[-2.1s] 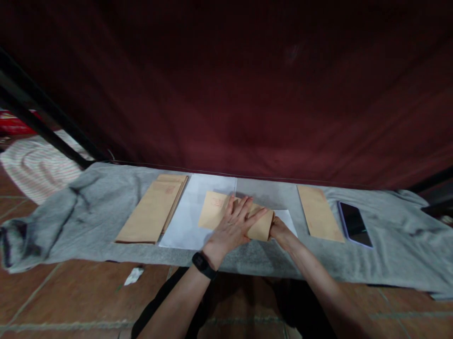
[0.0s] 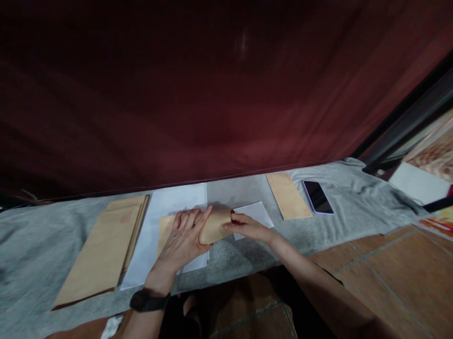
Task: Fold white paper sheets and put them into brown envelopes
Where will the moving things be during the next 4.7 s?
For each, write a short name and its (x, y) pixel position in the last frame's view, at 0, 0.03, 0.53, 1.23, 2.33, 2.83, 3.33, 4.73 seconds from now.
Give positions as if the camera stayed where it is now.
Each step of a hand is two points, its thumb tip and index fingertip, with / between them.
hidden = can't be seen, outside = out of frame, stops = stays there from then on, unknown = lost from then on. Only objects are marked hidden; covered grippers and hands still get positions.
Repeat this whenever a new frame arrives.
brown envelope: (196, 231) (196, 231) (199, 231) (199, 231) (194, 232) (186, 235) stops
folded white paper sheet: (253, 218) (253, 218) (253, 218) (253, 218) (253, 218) (253, 218) (253, 218) (247, 208)
left hand: (207, 241)/(211, 209) (206, 242)/(210, 209) (199, 248)/(199, 213) (195, 247)/(195, 212) (212, 243)/(212, 208) (202, 245)/(202, 209) (208, 246)/(208, 210) (206, 241)/(204, 206)

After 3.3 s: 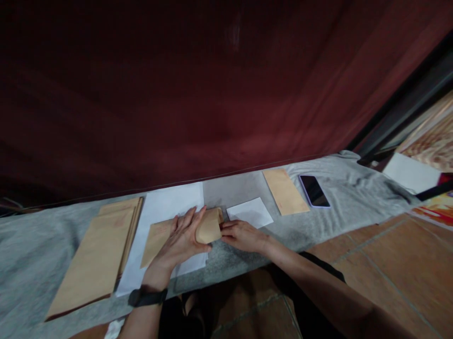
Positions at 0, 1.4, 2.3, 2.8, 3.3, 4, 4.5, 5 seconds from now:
brown envelope: (184, 235) (182, 236) (185, 231) (188, 229) (199, 228) (203, 227) stops
folded white paper sheet: (250, 214) (242, 206) (235, 216) (232, 217) (234, 218) hidden hidden hidden
left hand: (206, 246)/(204, 209) (204, 240)/(200, 206) (206, 236)/(202, 204) (210, 236)/(206, 204) (219, 237)/(216, 204) (223, 236)/(222, 204) stops
right hand: (222, 239)/(219, 244) (253, 198)/(254, 200) (245, 210)/(247, 212) (241, 207)/(243, 212) (230, 215)/(231, 221) (234, 216)/(232, 218) (235, 215)/(234, 214) (234, 215)/(233, 215)

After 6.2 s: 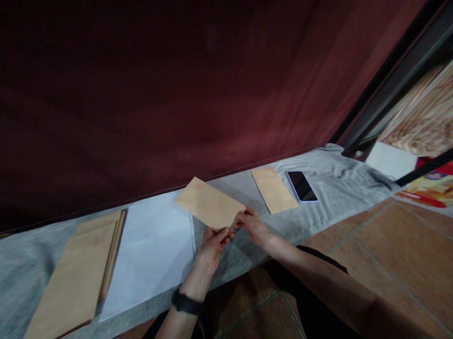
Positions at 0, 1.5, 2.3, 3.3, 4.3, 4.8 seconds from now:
brown envelope: (210, 205) (220, 209) stops
left hand: (231, 228)/(225, 225) (232, 222)/(231, 213) (230, 203)/(233, 194) (232, 224)/(226, 210) (242, 240)/(232, 218) (237, 238)/(231, 220)
right hand: (234, 216)/(233, 214) (229, 234)/(222, 219) (225, 235)/(221, 221) (229, 236)/(224, 219) (243, 243)/(230, 230) (244, 237)/(230, 224)

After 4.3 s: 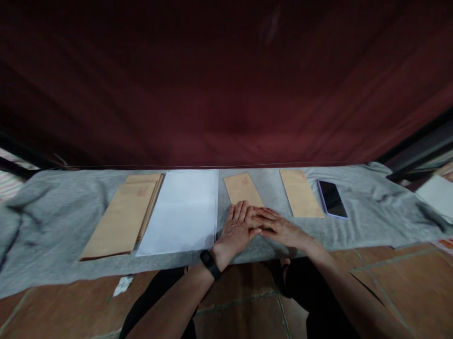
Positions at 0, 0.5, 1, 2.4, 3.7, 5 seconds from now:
left hand: (259, 230)/(254, 208) (255, 227)/(252, 209) (251, 226)/(253, 213) (251, 233)/(256, 221) (256, 235)/(259, 225) (254, 234)/(259, 224)
right hand: (260, 233)/(250, 218) (262, 228)/(251, 212) (264, 227)/(254, 212) (266, 230)/(254, 216) (239, 210)/(233, 198) (243, 198)/(243, 186)

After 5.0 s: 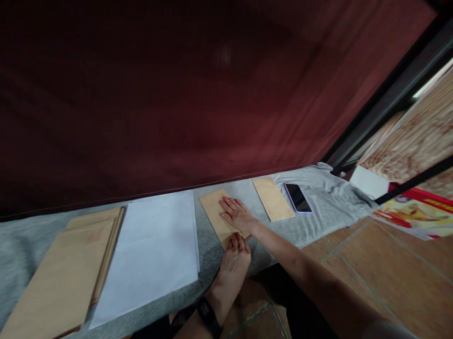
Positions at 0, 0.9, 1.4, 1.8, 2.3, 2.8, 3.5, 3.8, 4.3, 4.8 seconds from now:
left hand: (238, 251)/(242, 238) (232, 250)/(237, 239) (236, 250)/(239, 240) (238, 249)/(240, 240) (231, 249)/(237, 243) (242, 245)/(239, 245) (248, 240)/(244, 220) (243, 252)/(240, 231) (222, 213)/(217, 200) (225, 202)/(225, 191)
right hand: (222, 215)/(220, 203) (245, 245)/(234, 226) (246, 244)/(235, 230) (247, 239)/(238, 233) (249, 235)/(243, 234) (250, 237)/(246, 235) (250, 237)/(249, 237) stops

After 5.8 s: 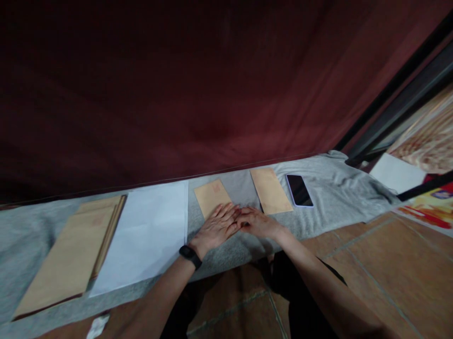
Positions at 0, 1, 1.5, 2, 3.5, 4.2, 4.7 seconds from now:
left hand: (237, 226)/(241, 211) (238, 244)/(242, 226) (230, 233)/(235, 230) (226, 230)/(230, 234) (215, 238)/(212, 217) (239, 253)/(232, 228) (229, 251)/(228, 228)
right hand: (242, 228)/(240, 231) (242, 228)/(242, 231) (242, 226)/(241, 230) (241, 223)/(241, 226) (236, 241)/(236, 219) (239, 237)/(236, 218) (231, 250)/(229, 227)

